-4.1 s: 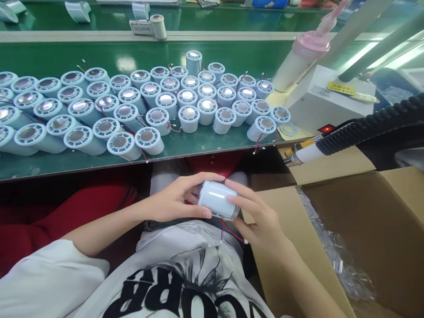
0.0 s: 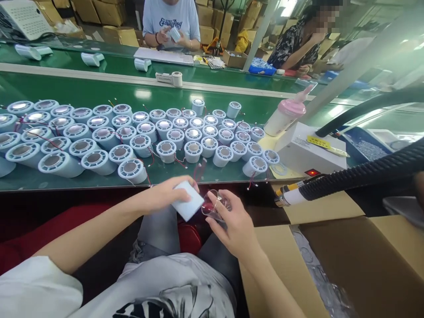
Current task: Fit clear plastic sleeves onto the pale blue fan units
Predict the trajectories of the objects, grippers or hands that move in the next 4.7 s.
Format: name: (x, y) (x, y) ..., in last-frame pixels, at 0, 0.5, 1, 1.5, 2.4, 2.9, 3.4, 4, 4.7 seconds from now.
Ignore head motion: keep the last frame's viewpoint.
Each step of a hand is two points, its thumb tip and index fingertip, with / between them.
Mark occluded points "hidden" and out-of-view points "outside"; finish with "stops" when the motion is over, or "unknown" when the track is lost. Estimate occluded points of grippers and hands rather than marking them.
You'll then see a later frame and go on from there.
pale blue fan unit: (187, 201) (198, 223) (211, 226) (217, 223) (223, 220) (267, 206) (270, 206) (267, 216) (251, 240)
clear plastic sleeve: (215, 206) (224, 219) (220, 229) (221, 225) (228, 223) (268, 215) (271, 209) (270, 218) (256, 242)
left hand: (194, 196)/(197, 191) (207, 223)/(214, 218) (208, 248)/(221, 213) (212, 240)/(223, 204) (214, 238)/(227, 199) (272, 206)/(272, 194) (274, 206)/(272, 193) (253, 223)/(270, 200) (237, 257)/(263, 219)
right hand: (210, 216)/(206, 193) (220, 233)/(214, 220) (228, 224)/(235, 239) (223, 243)/(225, 221) (235, 231)/(235, 215) (283, 220)/(270, 211) (287, 214)/(269, 208) (283, 231)/(274, 214) (252, 268)/(268, 238)

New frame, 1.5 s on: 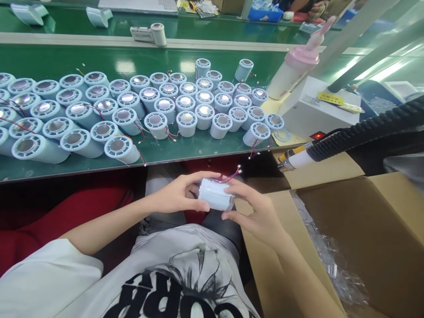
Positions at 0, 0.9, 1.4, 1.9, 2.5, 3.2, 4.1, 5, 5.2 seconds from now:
pale blue fan unit: (215, 194) (221, 192) (246, 173) (243, 171) (233, 179) (228, 204) (226, 213) (225, 212) (225, 209)
clear plastic sleeve: (219, 195) (227, 193) (268, 182) (271, 176) (270, 184) (256, 208) (245, 216) (243, 215) (242, 211)
left hand: (211, 210)/(221, 176) (213, 209)/(224, 170) (272, 173)/(272, 161) (275, 172)/(272, 160) (253, 190)/(271, 166) (237, 223)/(264, 185) (223, 232)/(258, 196) (223, 230)/(255, 199) (227, 229)/(249, 194)
right hand: (223, 212)/(224, 191) (235, 200)/(234, 185) (283, 185)/(269, 179) (287, 178)/(268, 175) (284, 195)/(274, 180) (252, 231)/(269, 203) (263, 205)/(248, 209) (259, 193)/(232, 217) (265, 198)/(230, 214)

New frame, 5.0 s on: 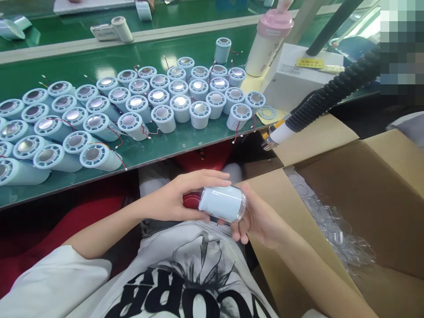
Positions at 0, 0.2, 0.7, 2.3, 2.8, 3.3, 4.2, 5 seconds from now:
pale blue fan unit: (221, 202) (221, 199) (222, 200) (164, 50) stops
pale blue fan unit: (100, 157) (100, 157) (100, 157) (100, 157) (93, 166) (133, 177) (190, 193) (198, 189)
left hand: (207, 222)/(232, 186) (211, 220)/(228, 181) (210, 219)/(226, 175) unknown
right hand: (240, 178)/(218, 207) (246, 182)/(216, 204) (232, 218)/(228, 181) unknown

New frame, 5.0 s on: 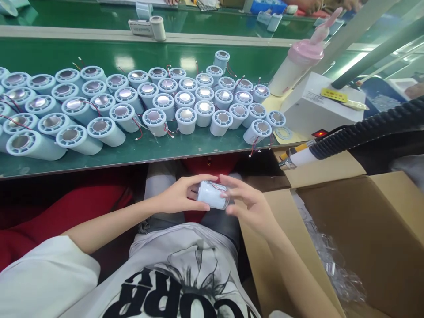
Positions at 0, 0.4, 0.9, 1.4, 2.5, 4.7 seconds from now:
pale blue fan unit: (212, 194) (213, 200) (215, 204) (215, 204) (215, 205) (229, 58)
clear plastic sleeve: (217, 196) (217, 201) (221, 204) (221, 206) (219, 205) hidden
pale blue fan unit: (186, 119) (186, 119) (186, 119) (186, 119) (186, 119) (191, 132)
left hand: (210, 211)/(218, 180) (206, 220)/(221, 180) (205, 224)/(222, 184) (205, 224)/(224, 185) (209, 219)/(222, 181) (199, 143)/(193, 123)
right hand: (223, 202)/(221, 199) (223, 216)/(223, 195) (226, 215)/(225, 193) (231, 200)/(226, 194) (222, 224)/(226, 195) unknown

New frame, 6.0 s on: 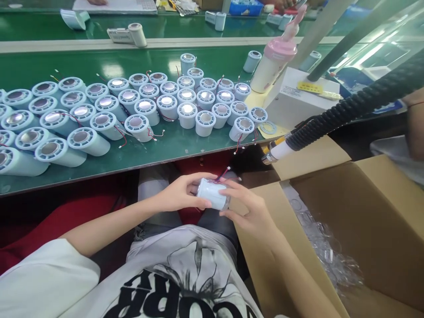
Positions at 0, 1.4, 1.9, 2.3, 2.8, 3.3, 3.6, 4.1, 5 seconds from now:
pale blue fan unit: (213, 193) (220, 203) (222, 201) (239, 180) (19, 109) (12, 110) stops
clear plastic sleeve: (218, 195) (225, 205) (226, 203) (248, 192) (269, 200) (242, 200) (218, 202) (213, 191) (216, 196)
pale blue fan unit: (138, 127) (138, 127) (138, 127) (138, 127) (138, 127) (138, 127) (141, 134) (187, 200) (210, 194)
left hand: (213, 208)/(218, 179) (209, 222)/(228, 184) (211, 218)/(228, 180) (240, 187)/(246, 167) (34, 109)/(49, 118) (113, 131)/(107, 105) (145, 138)/(148, 123) (201, 197)/(200, 199) (207, 207)/(217, 177)
right hand: (222, 211)/(220, 193) (236, 199)/(229, 196) (238, 187)/(222, 205) (257, 179)/(240, 184) (286, 196)/(267, 191) (258, 199)/(236, 195) (229, 196)/(212, 205) (207, 199)/(199, 187) (218, 212)/(218, 194)

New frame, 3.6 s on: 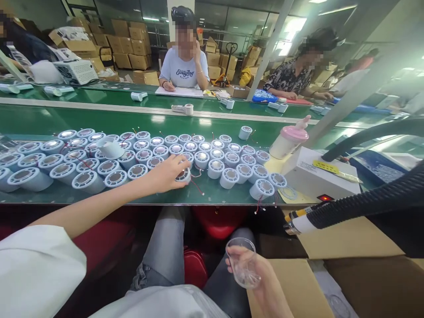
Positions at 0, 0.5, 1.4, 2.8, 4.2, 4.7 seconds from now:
clear plastic sleeve: (243, 262) (236, 246) (241, 254) (288, 240) (262, 293) (255, 284)
pale blue fan unit: (183, 176) (210, 249) (234, 250) (280, 231) (251, 283) (248, 277)
left hand: (188, 181)/(191, 170) (226, 250)/(223, 252) (232, 265)/(243, 233) (286, 232)/(282, 218) (232, 307)/(265, 260) (225, 299)/(259, 254)
right hand: (255, 258)/(236, 263) (230, 255)/(223, 238) (242, 276)/(244, 252) (295, 247)/(290, 237) (277, 285)/(267, 277) (267, 258)/(245, 277)

